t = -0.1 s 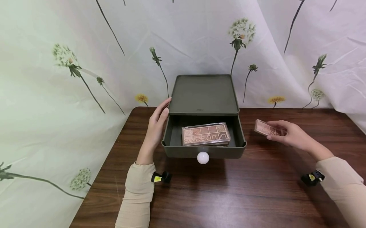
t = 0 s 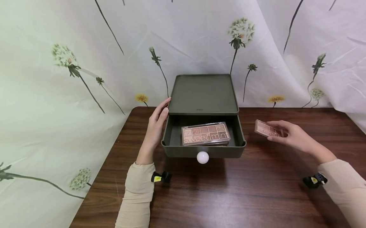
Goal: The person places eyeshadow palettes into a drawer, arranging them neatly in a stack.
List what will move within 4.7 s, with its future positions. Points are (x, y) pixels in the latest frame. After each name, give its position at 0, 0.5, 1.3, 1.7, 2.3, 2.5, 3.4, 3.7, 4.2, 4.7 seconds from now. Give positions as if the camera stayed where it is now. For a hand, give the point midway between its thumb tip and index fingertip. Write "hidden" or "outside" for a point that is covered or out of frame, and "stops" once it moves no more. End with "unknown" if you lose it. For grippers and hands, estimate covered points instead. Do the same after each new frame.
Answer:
clear-cased pink eyeshadow palette: (271, 131) (278, 131) (264, 129) (245, 128) (213, 129) (208, 131) stops
right hand: (260, 130) (266, 131) (251, 129) (233, 130) (201, 134) (196, 135) (199, 133) (205, 155) (199, 162) (196, 158)

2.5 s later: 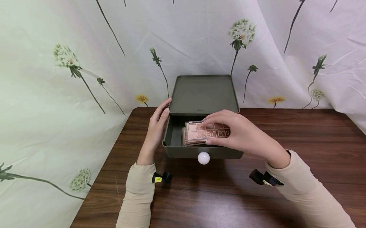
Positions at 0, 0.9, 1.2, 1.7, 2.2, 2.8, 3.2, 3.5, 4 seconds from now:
clear-cased pink eyeshadow palette: (209, 131) (208, 132) (208, 131) (208, 131) (208, 131) (207, 123) (207, 119) (207, 118) hidden
dark green drawer with white knob: (204, 140) (204, 140) (204, 140) (205, 140) (204, 140) (203, 131) (203, 126) (203, 124) (204, 121)
right hand: (197, 136) (200, 133) (206, 156) (200, 162) (197, 159) (195, 147) (196, 138) (196, 133) (195, 128)

